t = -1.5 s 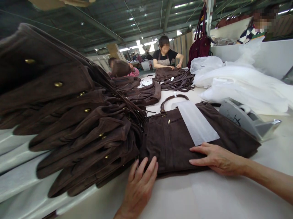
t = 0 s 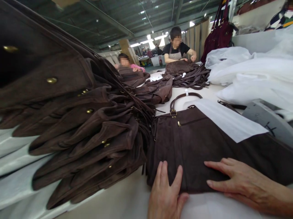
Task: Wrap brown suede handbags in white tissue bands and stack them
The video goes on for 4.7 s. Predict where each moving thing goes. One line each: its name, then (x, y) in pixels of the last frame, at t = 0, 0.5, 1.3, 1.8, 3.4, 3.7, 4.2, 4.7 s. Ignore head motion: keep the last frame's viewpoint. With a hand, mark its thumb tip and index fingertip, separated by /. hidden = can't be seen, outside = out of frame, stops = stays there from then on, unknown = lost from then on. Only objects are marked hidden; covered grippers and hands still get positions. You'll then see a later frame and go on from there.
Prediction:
brown suede handbag: (213, 149) (213, 149) (224, 153) (231, 164) (203, 166) (210, 165) (215, 168) (215, 168)
white tissue band: (228, 120) (228, 120) (228, 120) (228, 120) (205, 144) (207, 143) (213, 154) (217, 162)
left hand: (180, 192)/(180, 168) (173, 158)/(165, 145) (151, 177)/(155, 182) (166, 197)/(186, 169) (203, 177)/(211, 176) (211, 178)/(217, 175) (212, 180)/(213, 181) (204, 198)/(221, 187)
right hand: (227, 194)/(210, 186) (227, 193)/(210, 186) (227, 194)/(210, 185) (226, 194)/(208, 186) (223, 168)/(223, 171) (220, 175)/(216, 174) (264, 210)/(247, 202) (245, 200)/(241, 201)

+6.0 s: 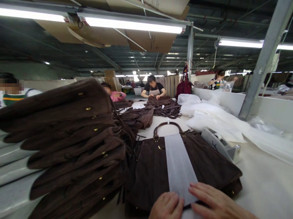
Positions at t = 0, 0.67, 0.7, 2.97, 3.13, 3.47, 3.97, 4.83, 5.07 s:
white tissue band: (180, 170) (186, 179) (186, 179) hidden hidden hidden hidden (178, 159) (178, 159)
left hand: (180, 210)/(185, 203) outside outside unknown
right hand: (202, 211)/(195, 208) outside outside (225, 131)/(228, 135) (220, 132)/(223, 135) (227, 133)/(231, 135) (245, 165)/(252, 169) (185, 153)/(186, 155) (185, 154)/(186, 154)

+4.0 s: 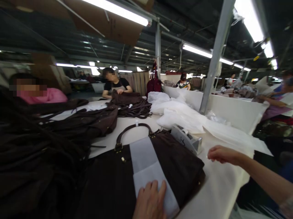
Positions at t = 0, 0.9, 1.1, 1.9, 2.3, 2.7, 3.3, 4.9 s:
white tissue band: hidden (140, 168) (140, 168) (137, 168) (144, 165) (146, 166) (149, 169) (133, 186)
right hand: (206, 158)/(211, 160) (155, 160)/(156, 162) (155, 161)/(156, 161) (155, 167)/(158, 154) (180, 129)/(181, 133) (188, 130)/(191, 134) (206, 154)/(211, 156) (140, 181)/(143, 169)

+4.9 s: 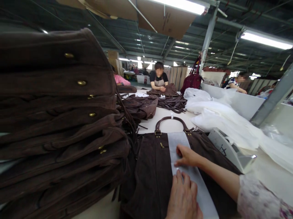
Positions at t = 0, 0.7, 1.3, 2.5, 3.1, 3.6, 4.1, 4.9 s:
brown suede handbag: (183, 173) (183, 173) (188, 140) (193, 143) (192, 145) (193, 147) (194, 148) (188, 151)
white tissue band: (184, 165) (229, 127) stops
left hand: (199, 208)/(193, 184) (200, 168)/(205, 163) (210, 144)/(216, 147) (208, 132)/(214, 134) (215, 135)/(221, 134) (221, 146)/(220, 138) (223, 147)/(222, 141) (236, 163)/(227, 149)
right hand: (175, 163)/(177, 154) (237, 167)/(229, 155) (239, 149)/(227, 146) (217, 137)/(216, 136) (217, 154)/(217, 154) (242, 168)/(235, 169) (250, 184)/(245, 181) (245, 179)/(237, 168)

